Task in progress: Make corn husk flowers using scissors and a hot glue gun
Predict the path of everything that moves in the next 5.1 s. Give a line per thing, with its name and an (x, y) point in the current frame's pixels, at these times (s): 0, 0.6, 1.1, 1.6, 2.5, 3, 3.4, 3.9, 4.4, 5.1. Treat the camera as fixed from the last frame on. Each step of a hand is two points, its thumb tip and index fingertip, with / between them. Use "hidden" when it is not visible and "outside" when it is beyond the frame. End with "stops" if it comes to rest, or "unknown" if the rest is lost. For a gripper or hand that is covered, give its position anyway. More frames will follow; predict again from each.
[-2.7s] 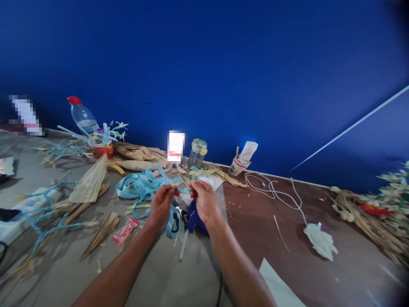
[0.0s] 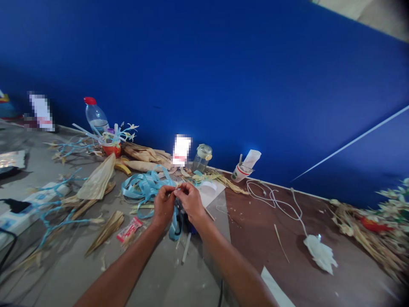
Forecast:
thin craft flower stem: (177, 188) (180, 181) (180, 187) (179, 187) (174, 184) (174, 184) (174, 183) (174, 184) (174, 184) (169, 185)
right hand: (176, 190)/(177, 189) (196, 178)/(196, 180) (187, 184)/(187, 186) (186, 183)/(188, 185) (182, 182)/(184, 185) (179, 181)/(180, 184) (174, 183)/(176, 185) (187, 188)/(183, 188) (185, 186)/(183, 188) (221, 169)/(219, 167)

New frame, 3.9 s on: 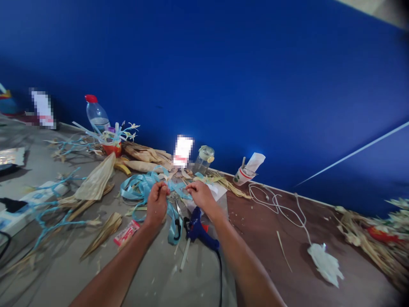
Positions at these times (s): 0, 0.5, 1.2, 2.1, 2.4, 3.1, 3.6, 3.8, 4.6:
small white block with flower sprig: hidden hidden (222, 172) (215, 178) (224, 171) (222, 172) stops
right hand: (187, 191)/(183, 191) (185, 188)/(183, 190) (223, 173)/(221, 169) (217, 182)/(216, 179) (226, 176)/(225, 169) (220, 184)/(212, 179) (212, 176)/(215, 164) (197, 184)/(192, 182) (198, 176)/(199, 180)

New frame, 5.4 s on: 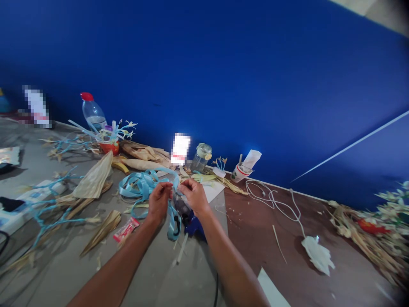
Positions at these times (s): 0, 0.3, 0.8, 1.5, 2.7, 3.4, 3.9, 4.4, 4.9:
light blue ribbon: (138, 185) (138, 185) (138, 185) (146, 184) (170, 182) (173, 188) (171, 187) (175, 191) (178, 192)
thin craft flower stem: (175, 185) (175, 185) (174, 183) (171, 185) (155, 182) (160, 182) (164, 182) (168, 185) (167, 184)
left hand: (171, 186)/(171, 186) (169, 184)/(171, 189) (174, 186)/(174, 187) (171, 185)/(171, 186) (155, 180)/(154, 183) unknown
right hand: (179, 185)/(180, 188) (176, 185)/(177, 187) (175, 183)/(175, 182) (177, 189)/(177, 191) (219, 168)/(212, 166) (212, 183)/(208, 174) (177, 179)/(173, 178) (164, 234)/(177, 227) (195, 186)/(190, 189)

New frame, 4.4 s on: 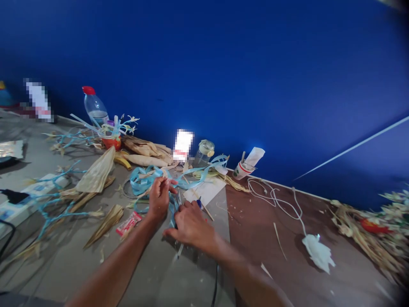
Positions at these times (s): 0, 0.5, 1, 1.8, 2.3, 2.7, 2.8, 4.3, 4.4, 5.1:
light blue ribbon: (177, 188) (181, 188) (188, 185) (188, 187) (166, 207) (167, 191) (166, 193) (180, 198) (181, 197) (182, 201)
thin craft flower stem: (170, 181) (169, 180) (170, 179) (177, 181) (172, 179) (164, 179) (163, 179) (187, 184) stops
left hand: (169, 180)/(169, 182) (167, 179)/(167, 181) (168, 179)/(169, 180) (180, 183)/(179, 185) (172, 178)/(171, 181) (165, 176)/(164, 178) (164, 176)/(163, 178) (183, 188)/(181, 187) (183, 188)/(181, 187) (186, 191)/(183, 180)
right hand: (166, 229)/(179, 223) (198, 183)/(193, 185) (263, 150)/(250, 147) (223, 162)/(217, 161) (153, 300)/(135, 297) (174, 190)/(173, 193) (169, 190)/(170, 193) (192, 181)/(188, 182) stops

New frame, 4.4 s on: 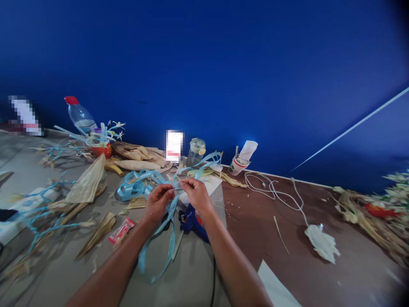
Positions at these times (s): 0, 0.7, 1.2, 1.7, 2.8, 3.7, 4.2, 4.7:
light blue ribbon: (173, 200) (174, 204) (174, 205) (176, 202) (173, 205) (167, 188) (161, 194) (163, 188)
thin craft flower stem: (177, 185) (178, 185) (178, 185) (179, 186) (177, 183) (160, 183) (159, 182) (151, 181)
left hand: (173, 190)/(172, 188) (176, 192)/(173, 182) (177, 194)/(175, 185) (177, 192)/(174, 189) (172, 189)/(173, 186) (158, 180)/(157, 180) (157, 180)/(156, 180) (150, 178)/(149, 179)
right hand: (181, 183)/(178, 184) (181, 183)/(177, 186) (182, 184)/(178, 186) (183, 185)/(179, 189) (178, 184)/(177, 189) (178, 192)/(175, 192) (169, 192)/(168, 191) (156, 207)/(157, 206)

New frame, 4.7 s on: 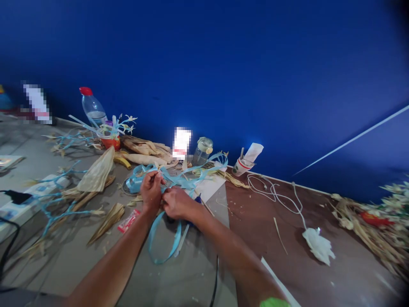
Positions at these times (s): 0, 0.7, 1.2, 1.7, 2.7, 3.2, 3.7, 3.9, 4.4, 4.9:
light blue ribbon: (171, 182) (178, 188) (161, 186) (143, 183) (181, 193) (176, 192) (181, 191) (181, 190) (180, 196) (180, 196)
folded tan corn husk: (109, 222) (109, 222) (109, 222) (109, 222) (109, 222) (109, 222) (109, 222) (102, 230) (178, 178) (187, 176)
thin craft flower stem: (160, 176) (176, 178) hidden hidden (178, 181) (173, 180) (176, 183) (177, 183) hidden hidden
small pale corn husk scrap: (137, 199) (137, 199) (132, 201) (138, 173) (185, 170) hidden hidden hidden hidden hidden
left hand: (160, 173)/(158, 174) (174, 183)/(174, 181) unknown
right hand: (164, 200)/(164, 200) (197, 163)/(191, 159) (135, 186)/(135, 184) (152, 168)/(151, 169) (184, 165)/(185, 171) (183, 169)/(185, 159) (104, 219)/(122, 222) (108, 217)/(123, 219) (190, 173)/(191, 169) (198, 174)/(197, 176)

